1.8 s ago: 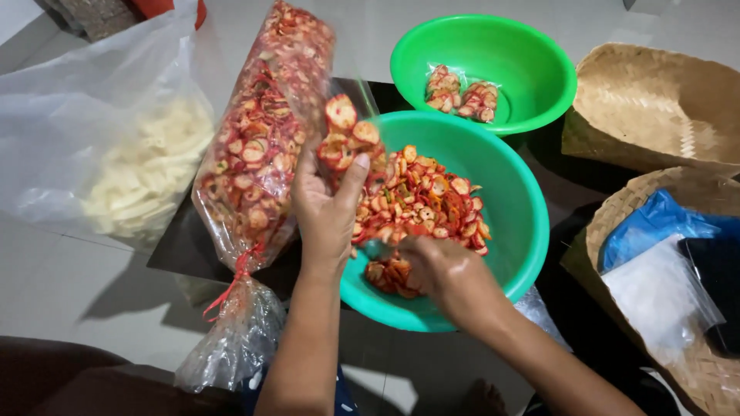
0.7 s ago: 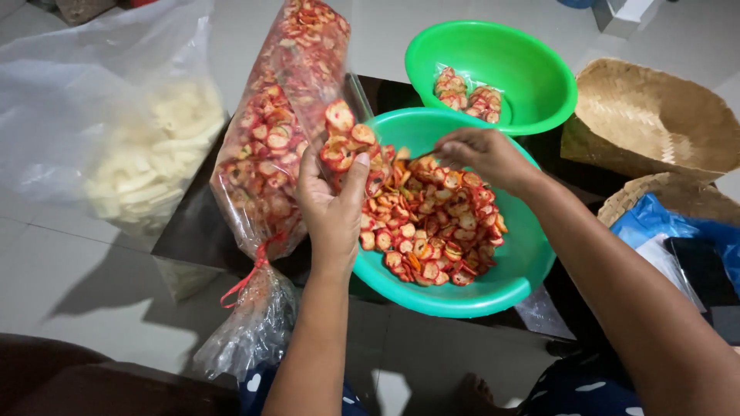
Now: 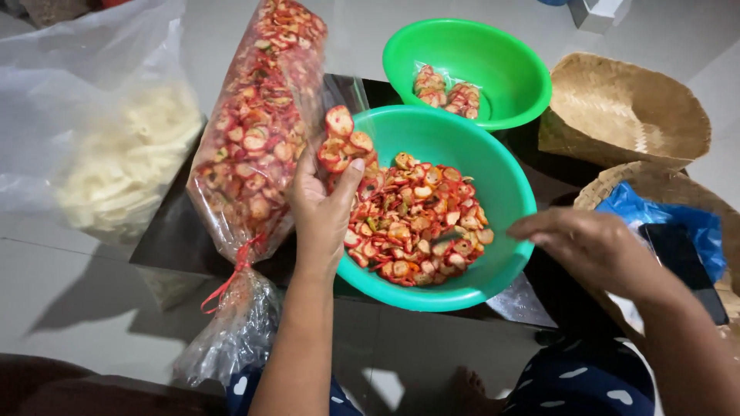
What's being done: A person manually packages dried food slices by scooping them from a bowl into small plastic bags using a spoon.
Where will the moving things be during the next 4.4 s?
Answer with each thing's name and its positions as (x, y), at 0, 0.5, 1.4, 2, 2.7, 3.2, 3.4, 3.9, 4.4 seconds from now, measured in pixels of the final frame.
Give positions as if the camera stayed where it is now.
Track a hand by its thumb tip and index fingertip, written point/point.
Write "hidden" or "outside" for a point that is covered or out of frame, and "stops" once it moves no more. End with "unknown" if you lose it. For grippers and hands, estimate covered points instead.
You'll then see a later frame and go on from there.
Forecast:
small clear plastic bag of dried slices: (342, 143) (354, 147) (388, 162) (392, 164) (400, 167) (426, 185) (450, 211) (461, 259) (474, 261)
metal spoon: (426, 193) (447, 197) (523, 207) (505, 198) (501, 197) (556, 189) (611, 167) (619, 155) (571, 169)
red-rimmed dried slice: hidden hidden hidden hidden (454, 216) (494, 213) (542, 192) (535, 193) (494, 226)
left hand: (358, 161)/(337, 133) (373, 168)/(351, 139) (393, 175)/(374, 146) (401, 177)/(380, 147) (410, 184)/(393, 152) (428, 211)/(429, 183) (441, 239)/(448, 197) (460, 279)/(477, 257) (465, 280)/(490, 252)
right hand: (533, 245)/(516, 234) (475, 196)/(465, 187) (543, 174)/(538, 185) (536, 167)/(524, 177) (537, 167)/(519, 181) (615, 148)/(592, 165) (702, 110)/(671, 132) (707, 83)/(665, 121) (626, 104)/(595, 137)

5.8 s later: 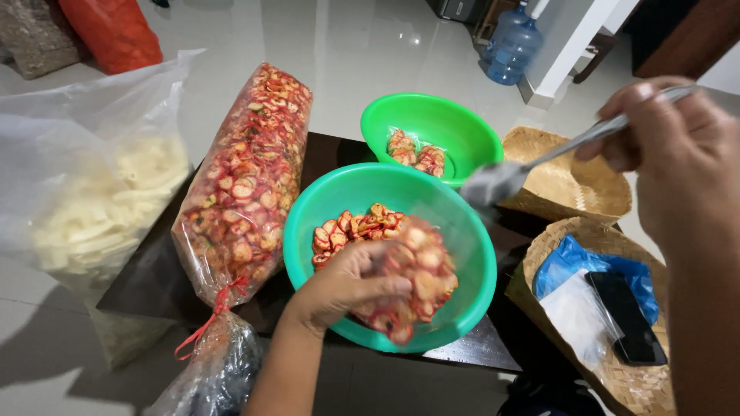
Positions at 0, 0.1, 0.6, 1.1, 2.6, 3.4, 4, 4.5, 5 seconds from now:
small clear plastic bag of dried slices: (414, 275) (399, 255) (351, 209) (356, 209) (375, 218) (415, 265) (422, 291) stops
metal spoon: (561, 150) (571, 144) (479, 246) (481, 254) (468, 267) (568, 209) (539, 210) (510, 229) (508, 226)
orange dried slice with dark spot: hidden hidden hidden hidden (433, 292) (514, 246) (483, 251) (462, 280) (450, 283)
left hand: (410, 289)/(419, 259) (394, 263)/(396, 243) (355, 221)/(345, 194) (362, 220)/(354, 193) (380, 232)/(376, 209) (408, 293)/(417, 269) (410, 314)/(426, 297) (412, 313)/(430, 295) (412, 310)/(424, 298)
right hand: (636, 89)/(606, 112) (663, 91)/(632, 110) (508, 217)/(500, 228) (503, 226)/(496, 234) (494, 235)/(483, 253) (617, 161)/(604, 180) (587, 160)/(584, 184) (543, 172)/(549, 229) (544, 179)/(573, 246)

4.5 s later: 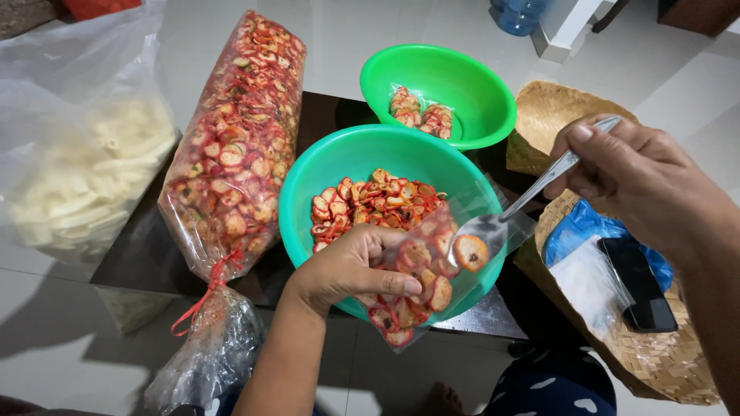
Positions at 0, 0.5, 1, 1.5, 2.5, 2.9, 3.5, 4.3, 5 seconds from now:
small clear plastic bag of dried slices: (428, 268) (427, 267) (424, 265) (403, 213) (341, 170) (349, 173) (355, 176) stops
metal spoon: (526, 196) (526, 195) (544, 178) (590, 106) (466, 211) (452, 214) (446, 213) (440, 213) (435, 219)
orange dried slice with dark spot: (471, 252) (459, 258) (455, 265) (421, 199) (354, 161) (362, 163) (370, 167) stops
yellow-green dried slice: hidden hidden hidden hidden (397, 231) (397, 231) (397, 231) (397, 231) (383, 238)
left hand: (416, 290)/(436, 270) (416, 287)/(429, 273) (414, 284)/(429, 268) (402, 233)/(403, 202) (344, 175)/(342, 161) (352, 177)/(346, 159) (360, 178)/(353, 160) stops
right hand: (568, 130)/(570, 196) (573, 139)/(601, 216) (604, 118)/(564, 152) (694, 54)/(658, 74) (503, 185)/(489, 195) (479, 189)/(468, 193) (473, 188)/(464, 193) (468, 188)/(457, 194) (460, 191)/(451, 213)

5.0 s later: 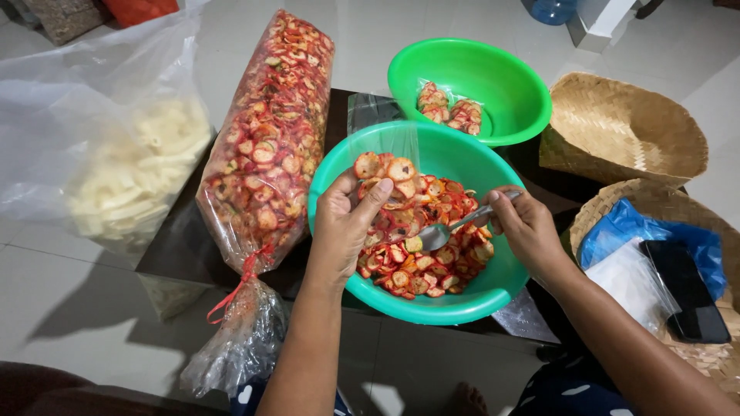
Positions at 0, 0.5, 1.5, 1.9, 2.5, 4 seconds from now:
small clear plastic bag of dried slices: (387, 178) (382, 178) (442, 250) (449, 256) (447, 264) (371, 179)
metal spoon: (462, 221) (455, 220) (564, 155) (545, 172) (522, 170) (496, 212)
orange dried slice with dark spot: (401, 170) (396, 168) (455, 260) (461, 269) (467, 269) (387, 168)
yellow-green dried slice: (413, 244) (410, 243) (494, 197) (483, 230) (443, 265) (360, 164)
left hand: (390, 181)/(383, 162) (385, 181)/(379, 160) (438, 262)/(453, 235) (445, 267)/(459, 254) (447, 263)/(462, 249) (376, 179)/(367, 159)
right hand: (490, 193)/(480, 214) (486, 189)/(475, 208) (637, 97)/(633, 157) (599, 111)/(575, 142) (563, 105)/(541, 155) (534, 182)/(521, 189)

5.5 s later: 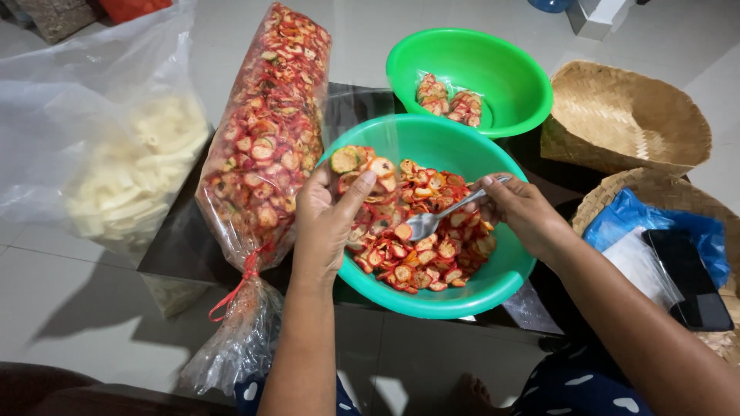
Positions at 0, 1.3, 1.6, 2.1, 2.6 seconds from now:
small clear plastic bag of dried slices: (365, 176) (367, 191) (412, 223) (441, 256) (444, 259)
metal spoon: (453, 208) (476, 211) (555, 168) (566, 157) (538, 183)
orange dried slice with dark spot: (382, 169) (383, 178) (423, 224) (448, 282) (452, 283)
yellow-green dried slice: (345, 159) (353, 164) (399, 197) (434, 241) (439, 241)
red-rimmed dried slice: (402, 232) (422, 243) (482, 206) (491, 210) (491, 239)
left hand: (376, 175)/(362, 155) (370, 179)/(372, 163) (411, 220)/(420, 201) (437, 271)/(452, 253) (441, 271)/(455, 257)
right hand: (481, 175)/(469, 193) (513, 173)/(498, 187) (616, 118)/(587, 146) (625, 90)/(599, 126) (574, 115)/(554, 165)

